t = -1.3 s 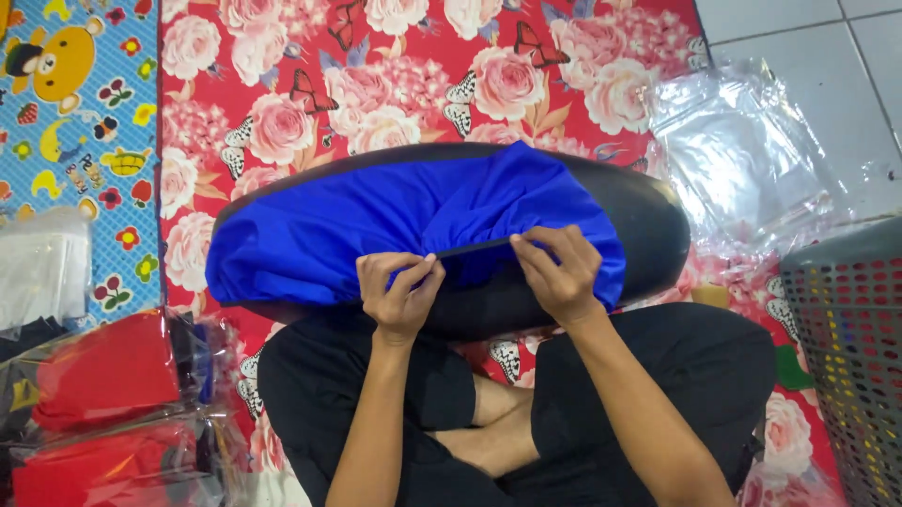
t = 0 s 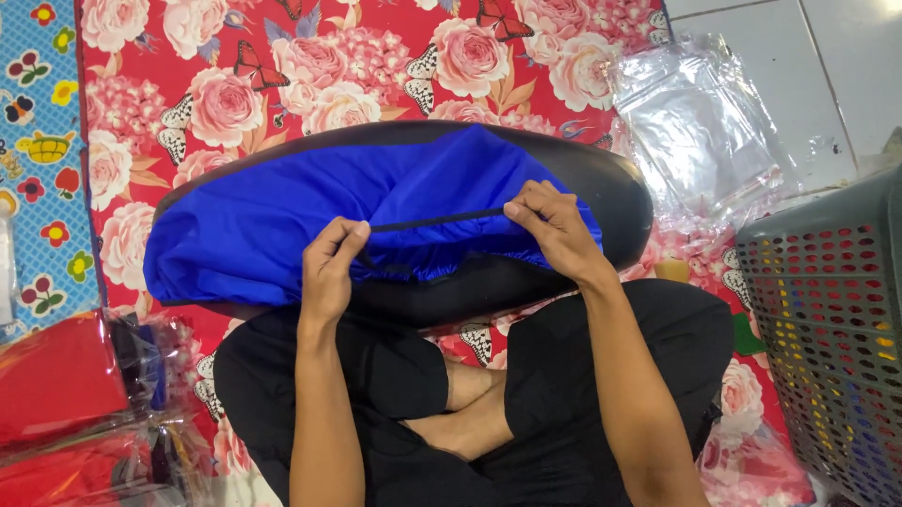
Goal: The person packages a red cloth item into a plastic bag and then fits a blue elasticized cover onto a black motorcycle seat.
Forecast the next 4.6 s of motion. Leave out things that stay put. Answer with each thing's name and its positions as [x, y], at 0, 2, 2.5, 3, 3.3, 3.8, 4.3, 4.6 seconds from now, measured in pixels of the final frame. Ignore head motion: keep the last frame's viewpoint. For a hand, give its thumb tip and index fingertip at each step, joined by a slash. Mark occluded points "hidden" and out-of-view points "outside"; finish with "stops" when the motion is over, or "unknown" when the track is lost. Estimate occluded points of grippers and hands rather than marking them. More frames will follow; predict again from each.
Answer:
blue elasticized seat cover: [374, 214] [352, 220] [365, 227] [355, 222] [360, 226] [373, 217] [358, 217] [376, 218]
right hand: [507, 203]/[510, 228] [482, 213]/[484, 220] [496, 223]/[496, 226] [491, 221]/[497, 224] [495, 222]/[502, 226] [509, 220]/[506, 242] [524, 217]/[516, 235] [524, 205]/[519, 213]

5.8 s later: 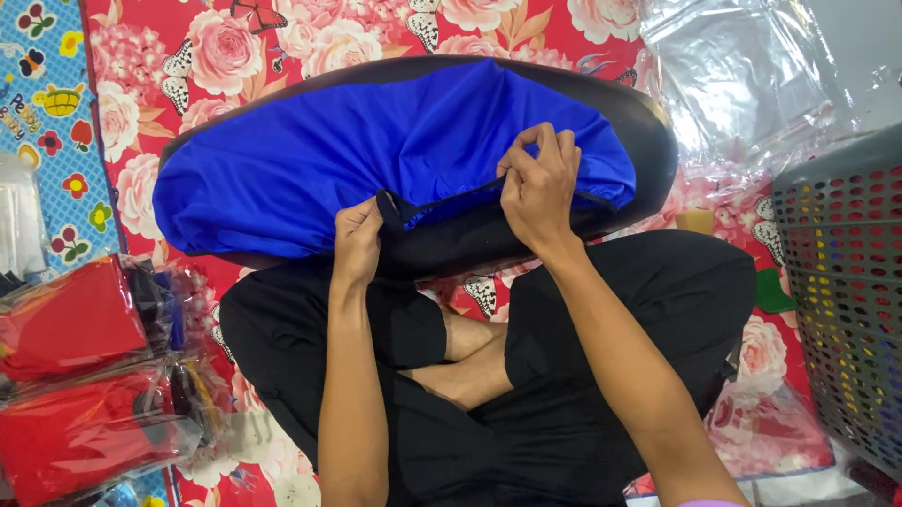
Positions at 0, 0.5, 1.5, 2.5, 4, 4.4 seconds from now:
blue elasticized seat cover: [395, 155] [394, 152] [389, 155] [382, 155] [374, 160] [360, 165]
left hand: [384, 192]/[400, 222] [393, 205]/[413, 209] [376, 191]/[386, 202] [377, 194]/[381, 204] [380, 185]/[391, 195] [337, 189]/[347, 201]
right hand: [525, 167]/[511, 185] [517, 158]/[504, 169] [524, 157]/[518, 177] [488, 181]/[484, 183] [502, 157]/[505, 178] [556, 131]/[546, 146]

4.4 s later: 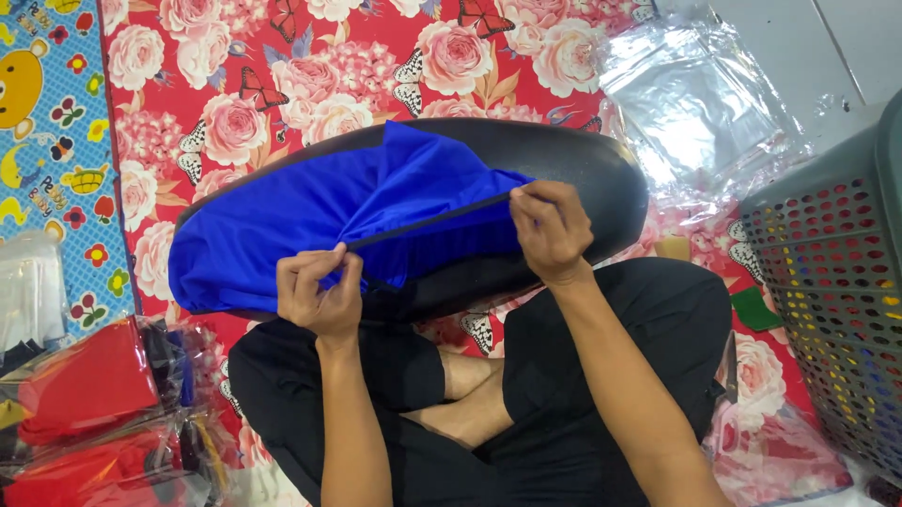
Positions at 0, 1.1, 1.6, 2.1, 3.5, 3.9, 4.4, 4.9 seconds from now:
left hand: [333, 241]/[342, 252] [388, 243]/[389, 241] [362, 236]/[373, 253] [440, 297]/[440, 278] [344, 237]/[347, 246] [390, 243]/[391, 231] [393, 256]/[400, 265] [387, 243]/[390, 247]
right hand: [520, 179]/[513, 192] [471, 229]/[467, 228] [487, 205]/[484, 216] [479, 202]/[479, 212] [540, 173]/[527, 179] [487, 205]/[477, 202] [478, 210]/[486, 239] [472, 233]/[473, 247]

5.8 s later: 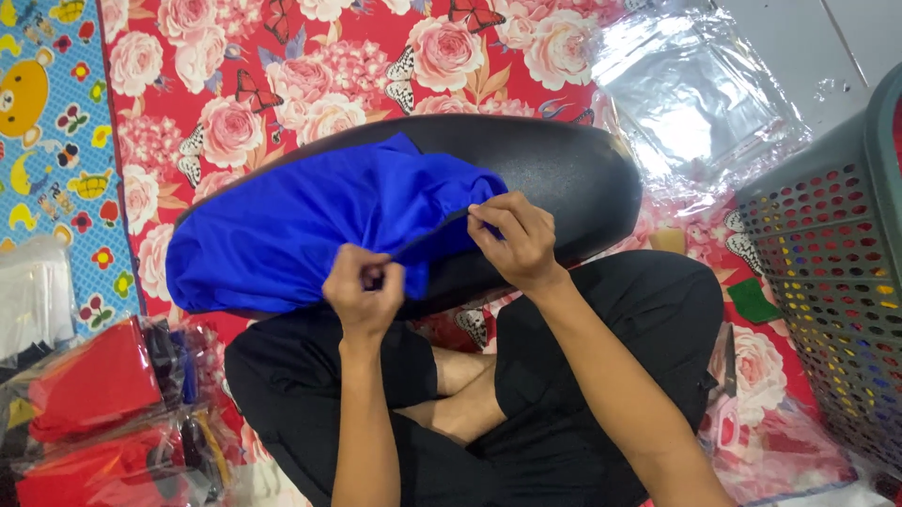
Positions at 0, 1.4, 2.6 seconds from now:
blue elasticized seat cover: [338, 223] [382, 213] [458, 225]
left hand: [380, 257]/[385, 262] [380, 255]/[394, 263] [331, 252]/[342, 258]
right hand: [473, 199]/[471, 211] [544, 175]/[540, 182] [487, 190]/[486, 208]

